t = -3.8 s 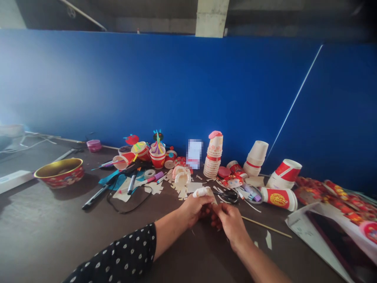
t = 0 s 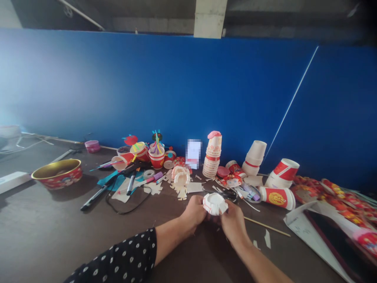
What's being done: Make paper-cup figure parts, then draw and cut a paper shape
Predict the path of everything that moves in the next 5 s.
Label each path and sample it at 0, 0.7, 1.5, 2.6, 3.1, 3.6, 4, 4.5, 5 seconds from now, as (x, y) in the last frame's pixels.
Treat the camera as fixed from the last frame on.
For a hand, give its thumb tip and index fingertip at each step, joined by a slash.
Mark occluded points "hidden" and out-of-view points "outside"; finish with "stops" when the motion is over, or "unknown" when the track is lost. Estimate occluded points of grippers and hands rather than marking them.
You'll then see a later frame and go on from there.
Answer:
white fringed paper-cup base: (214, 204) (212, 202) (207, 198) (208, 185) (206, 196) (210, 187) (207, 191) (210, 191) (212, 191)
left hand: (216, 206)/(216, 213) (215, 207)/(216, 209) (215, 200)/(210, 204) (217, 200)/(213, 208) (215, 199)/(210, 206) (217, 195)/(212, 209) (213, 194)/(210, 202) (214, 197)/(212, 203) (218, 201)/(214, 205)
right hand: (218, 207)/(213, 207) (219, 205)/(216, 212) (214, 200)/(213, 205) (216, 200)/(216, 208) (214, 200)/(213, 208) (215, 199)/(215, 209) (214, 200)/(215, 211) (215, 200)/(218, 214) (216, 200)/(218, 214)

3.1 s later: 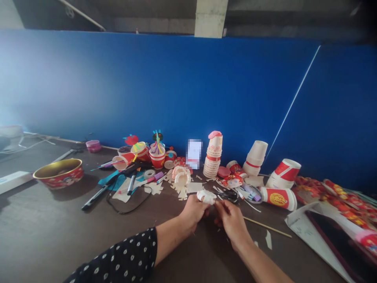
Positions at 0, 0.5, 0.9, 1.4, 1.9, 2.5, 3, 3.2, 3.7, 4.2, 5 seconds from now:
white fringed paper-cup base: (207, 197) (211, 187) (208, 191) (210, 191) (213, 191) (210, 191) (211, 191) (211, 191) (211, 191) (217, 193) (215, 193)
left hand: (216, 199)/(211, 207) (217, 196)/(213, 209) (214, 194)/(210, 202) (215, 197)/(212, 204) (219, 201)/(215, 206) (215, 197)/(210, 204) (213, 193)/(211, 205) (214, 195)/(211, 205) (213, 198)/(210, 207) (214, 191)/(214, 208) (214, 195)/(209, 202)
right hand: (215, 200)/(214, 209) (216, 200)/(216, 209) (215, 201)/(215, 211) (216, 200)/(218, 214) (217, 200)/(219, 214) (215, 201)/(216, 209) (216, 202)/(217, 211) (215, 203)/(216, 212) (217, 199)/(218, 210) (221, 197)/(221, 204) (217, 200)/(217, 205)

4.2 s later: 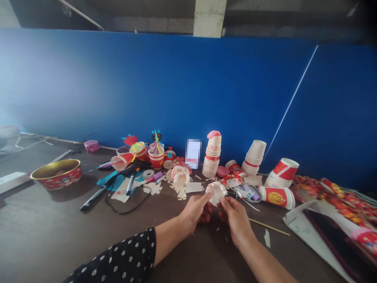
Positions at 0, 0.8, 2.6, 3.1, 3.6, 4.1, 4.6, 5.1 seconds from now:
white fringed paper-cup base: (216, 193) (214, 193) (206, 200) stops
white paper piece: (194, 187) (194, 187) (198, 187) (198, 186) (196, 186) (204, 190) (220, 226) (220, 230)
white marker with orange end: hidden hidden hidden hidden hidden (243, 193) (251, 186) (239, 196)
left hand: (213, 191)/(213, 207) (213, 194)/(208, 202) (194, 189)/(197, 187) (194, 191)/(195, 184) (191, 183)/(192, 183) (201, 186)/(197, 192) (213, 223)/(216, 212) (222, 210)/(223, 209)

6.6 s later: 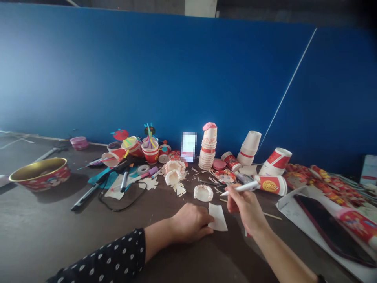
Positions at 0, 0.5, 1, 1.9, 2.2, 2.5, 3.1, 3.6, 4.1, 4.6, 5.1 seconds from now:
white marker with orange end: (236, 191) (233, 201) stops
left hand: (213, 233)/(212, 228) (215, 228)/(210, 228) (210, 236)/(212, 231) (214, 243)/(223, 227) stops

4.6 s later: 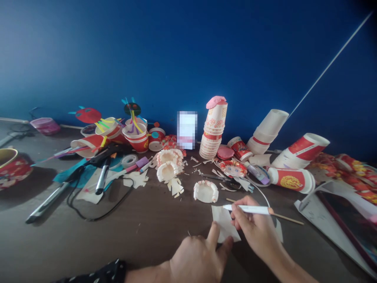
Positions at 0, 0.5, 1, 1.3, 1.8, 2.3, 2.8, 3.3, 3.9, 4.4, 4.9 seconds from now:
white marker with orange end: (248, 209) (248, 210) (249, 210) (250, 210) (252, 211) (254, 213) (254, 215) (277, 215) (249, 223) (247, 223) (245, 223)
right hand: (232, 203)/(234, 210) (232, 205)/(234, 214) (234, 206)/(235, 216) (235, 205)/(237, 215) (236, 206)/(239, 216) (238, 209)/(240, 218) (240, 215)/(243, 223) (251, 207)/(254, 210) (234, 217)/(237, 224) (232, 217)/(235, 224) (231, 218)/(233, 224)

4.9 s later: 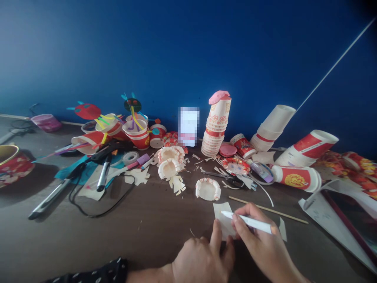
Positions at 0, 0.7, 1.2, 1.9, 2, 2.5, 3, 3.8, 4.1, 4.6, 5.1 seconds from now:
white marker with orange end: (249, 222) (249, 221) (247, 224) (251, 229) (251, 230) (256, 223) (252, 220) (252, 223) (253, 224) (256, 228) (262, 224)
left hand: (224, 260)/(231, 236) (223, 259)/(230, 237) (223, 261)/(230, 237) (222, 252)/(229, 232) (222, 253)/(229, 233) (222, 254)/(228, 235) (221, 254)/(227, 236) stops
right hand: (234, 217)/(237, 223) (234, 216)/(237, 221) (233, 219)/(236, 225) (235, 221)/(239, 232) (236, 221)/(239, 233) (240, 215)/(243, 227) (237, 213)/(240, 222) (237, 216)/(241, 226) (238, 217)/(242, 228) (242, 220)/(248, 233) (245, 215)/(248, 225)

